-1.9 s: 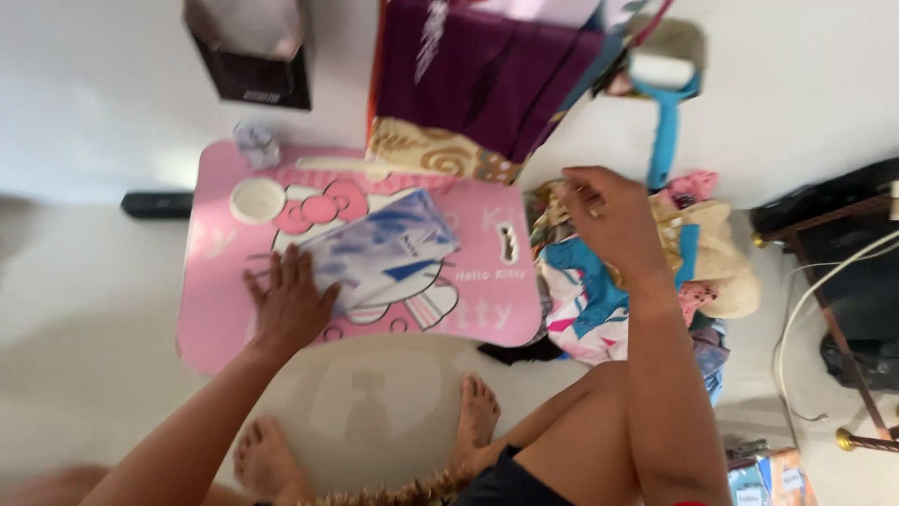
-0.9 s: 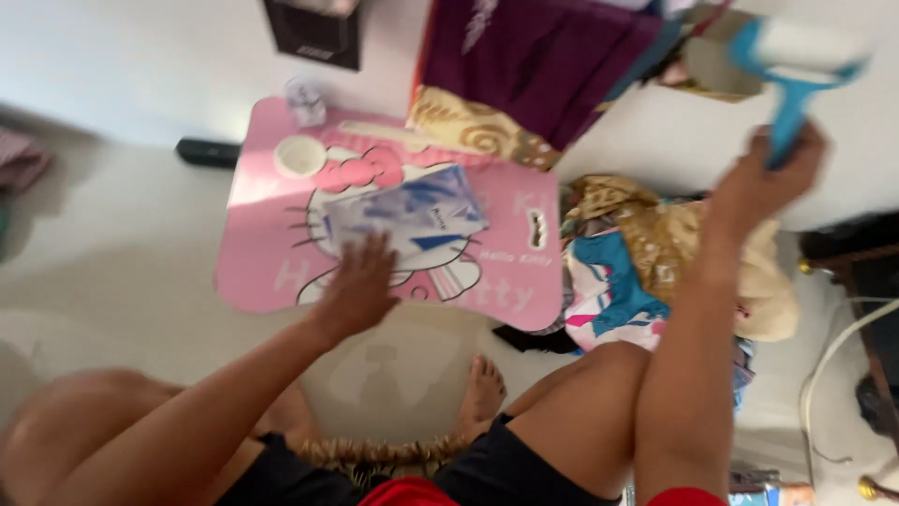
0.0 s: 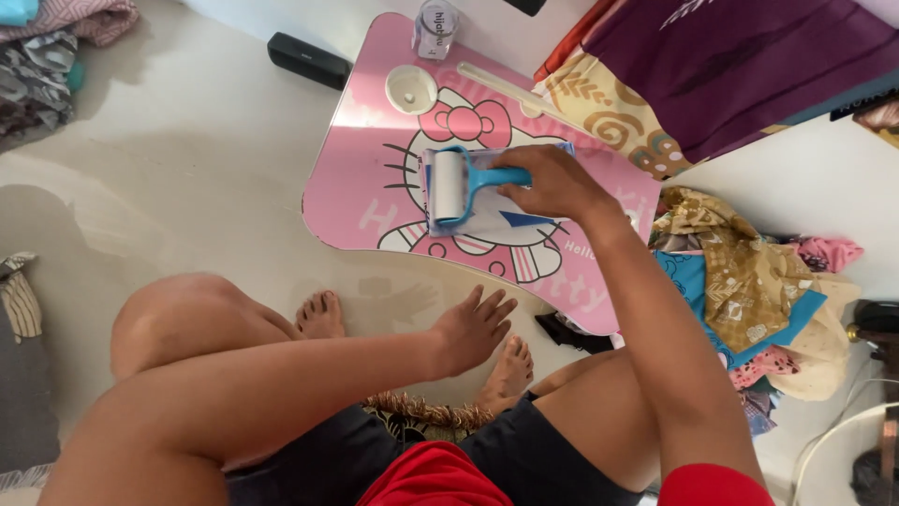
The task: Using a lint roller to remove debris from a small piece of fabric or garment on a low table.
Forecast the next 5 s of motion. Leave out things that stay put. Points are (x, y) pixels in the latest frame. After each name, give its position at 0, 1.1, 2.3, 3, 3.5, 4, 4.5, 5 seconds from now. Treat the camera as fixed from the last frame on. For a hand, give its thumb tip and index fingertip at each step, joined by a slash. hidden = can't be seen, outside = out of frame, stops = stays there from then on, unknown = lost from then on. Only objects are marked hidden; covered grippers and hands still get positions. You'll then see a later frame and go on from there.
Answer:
blue lint roller with white roll: (469, 180) (529, 255) (528, 168) (560, 180) (514, 203) (585, 147) (636, 182) (657, 187)
folded blue and white fabric: (500, 201) (522, 215) (506, 215) (514, 216) (515, 213) (515, 215) (501, 190) (504, 198)
left hand: (469, 347)/(503, 324) (482, 298)/(466, 272) (463, 290)/(476, 271) (450, 306)/(490, 267) (450, 313)/(488, 267) (453, 306)/(472, 266) (511, 213)/(485, 170) (492, 225)/(501, 163)
right hand: (503, 190)/(493, 168) (524, 282)/(535, 260) (523, 191)/(534, 176) (558, 201)/(568, 188) (510, 229)/(524, 213) (599, 181)/(606, 148) (667, 209)/(664, 180) (687, 215)/(682, 184)

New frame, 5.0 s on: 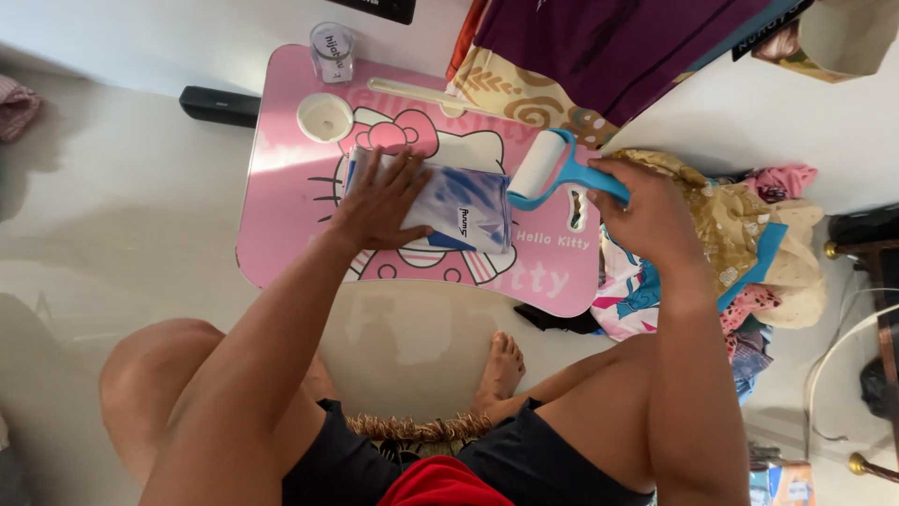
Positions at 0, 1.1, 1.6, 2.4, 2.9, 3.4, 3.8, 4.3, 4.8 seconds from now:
blue lint roller with white roll: (560, 169) (378, 178) (373, 229) (387, 197) (376, 175) (353, 201) (412, 213) (354, 194) (390, 207)
folded blue and white fabric: (431, 205) (357, 203) stops
left hand: (431, 234)/(428, 171) (528, 269)/(514, 209) (533, 277)/(521, 206) (467, 235)/(488, 198) (518, 249)/(510, 241) (536, 257)/(512, 205) (530, 267)/(511, 229) (534, 257)/(525, 220) (538, 278)/(528, 211)
right hand: (599, 190)/(589, 160) (406, 193)/(390, 169) (395, 252)/(388, 224) (404, 214)/(393, 192) (398, 196)/(387, 170) (375, 219)/(367, 200) (444, 226)/(424, 209) (385, 205)/(364, 190) (384, 204)/(376, 186)

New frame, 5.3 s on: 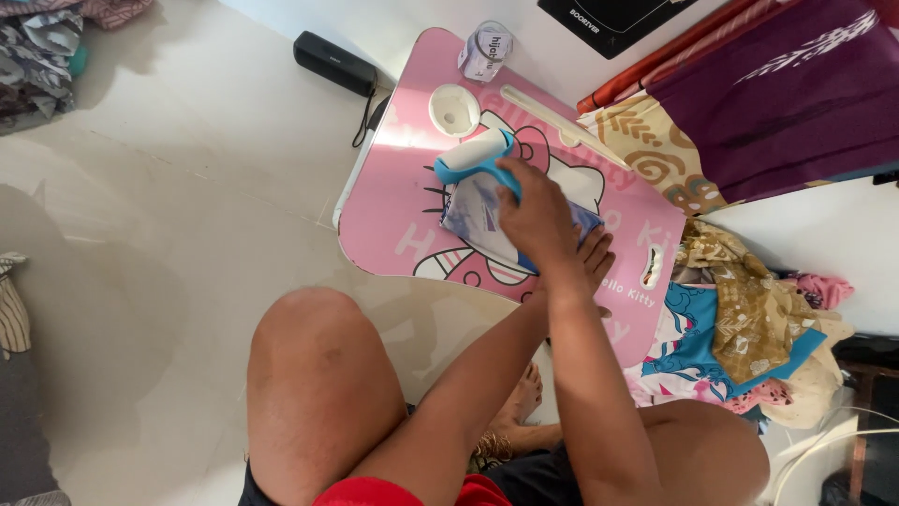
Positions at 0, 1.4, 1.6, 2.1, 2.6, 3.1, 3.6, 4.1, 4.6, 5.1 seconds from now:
blue lint roller with white roll: (485, 164) (505, 238) (492, 203) (663, 205) (762, 272) (742, 264) (660, 268) (601, 193) (594, 259) (592, 179)
folded blue and white fabric: (496, 214) (496, 214) (496, 214) (496, 214) (694, 281) (644, 293) (675, 302) (614, 264) stops
left hand: (605, 320)/(611, 254) (619, 326)/(623, 251) (621, 313)/(619, 244) (613, 307)/(635, 250) (580, 260)/(576, 206) (530, 282)/(496, 234) (534, 356)/(571, 293) (535, 334)/(544, 303) (544, 326)/(544, 299) (540, 325)/(538, 300)
right hand: (502, 191)/(498, 163) (516, 212)/(510, 182) (500, 216)/(495, 190) (682, 247)/(686, 211) (779, 307)/(782, 275) (741, 295)/(753, 264) (667, 297)/(669, 267) (600, 220)/(604, 201) (596, 285)/(601, 261) (593, 201)/(597, 185)

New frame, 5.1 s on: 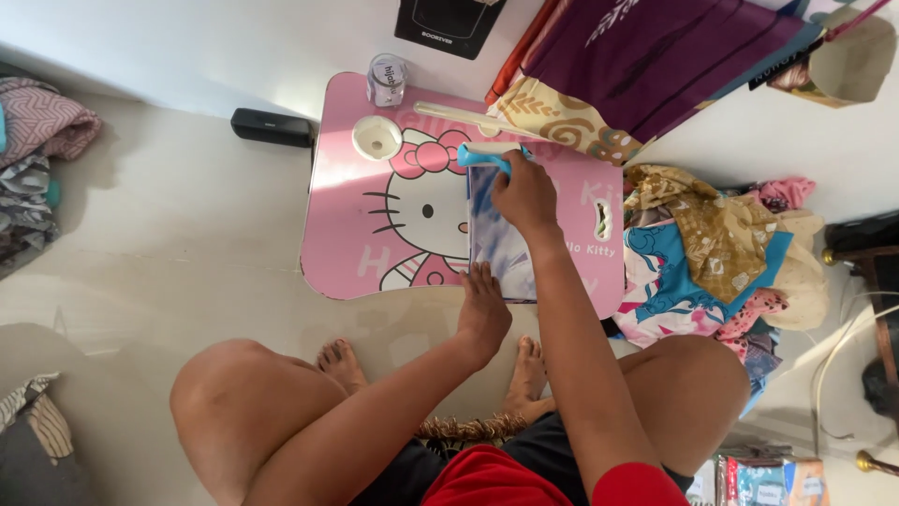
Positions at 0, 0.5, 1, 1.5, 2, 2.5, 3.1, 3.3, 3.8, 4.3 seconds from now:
blue lint roller with white roll: (497, 160) (535, 214) (525, 196) (501, 165) (506, 240) (495, 159) (499, 202) (498, 160) (535, 218) (569, 172)
left hand: (500, 299)/(495, 278) (504, 298)/(509, 281) (503, 297)/(508, 280) (504, 298)/(510, 282) (501, 296)/(497, 276) (502, 296)/(509, 280) (504, 292)/(500, 277) (507, 291)/(506, 280) (505, 290)/(503, 280) (488, 330)/(488, 269)
right hand: (503, 178)/(504, 163) (544, 232)/(544, 216) (533, 216)/(535, 198) (506, 185)/(505, 169) (516, 255)/(515, 236) (501, 176)/(500, 162) (507, 221)/(507, 205) (504, 179)/(503, 164) (548, 236)/(546, 221) (591, 190)/(584, 169)

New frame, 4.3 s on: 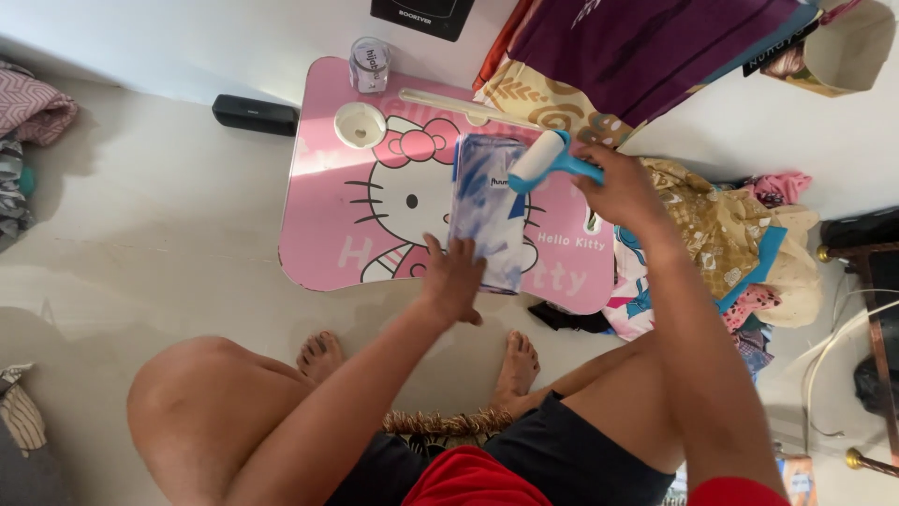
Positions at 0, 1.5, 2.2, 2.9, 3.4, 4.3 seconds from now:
blue lint roller with white roll: (558, 162) (584, 139) (519, 212) (417, 189) (460, 228) (438, 181)
folded blue and white fabric: (490, 215) (471, 205) (463, 219) stops
left hand: (474, 323)/(476, 261) (535, 189)/(500, 158) (580, 295)/(567, 237) (588, 297)/(569, 244) (574, 260)/(560, 216) (569, 266)/(543, 236)
right hand: (579, 181)/(573, 159) (603, 165)/(603, 138) (546, 225)/(529, 205) (447, 197)/(426, 182) (485, 239)/(469, 223) (464, 189)/(447, 174)

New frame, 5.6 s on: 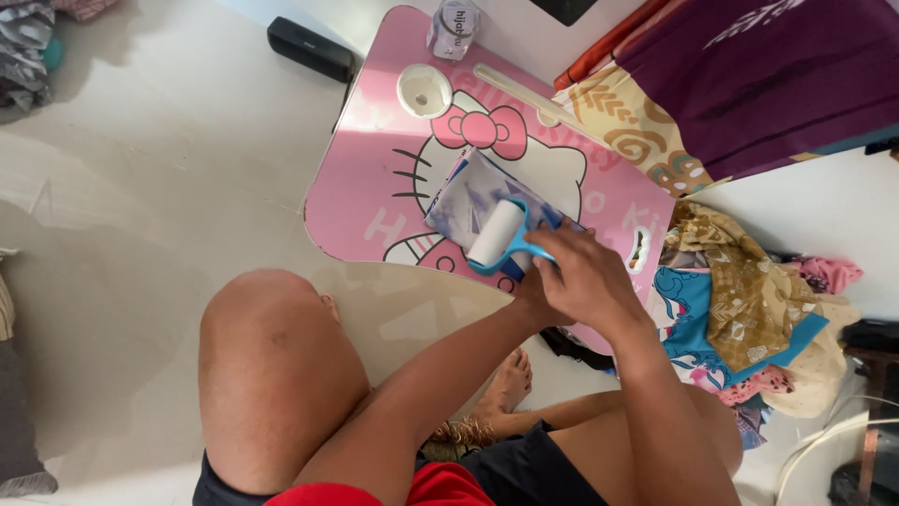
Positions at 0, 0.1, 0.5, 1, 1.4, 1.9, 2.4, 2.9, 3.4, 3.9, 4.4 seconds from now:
blue lint roller with white roll: (514, 242) (505, 244) (478, 207) (504, 182) (596, 158) (536, 234) (607, 281) (560, 270) (694, 275) outside outside
left hand: (567, 285)/(569, 247) (526, 259)/(539, 225) (596, 307)/(598, 258) (597, 312)/(587, 264) (584, 261)/(595, 216) (491, 201)/(495, 168) (493, 203)/(497, 168) (493, 200)/(496, 165) (487, 208)/(491, 172) (486, 211)/(489, 173) (475, 211)/(469, 169)
right hand: (536, 255)/(523, 232) (521, 253)/(509, 230) (510, 228)/(495, 207) (528, 201)/(514, 180) (618, 193)/(616, 166) (571, 258)/(557, 236) (643, 304)/(621, 285) (592, 296)/(578, 276) (732, 325)/(742, 299) outside outside

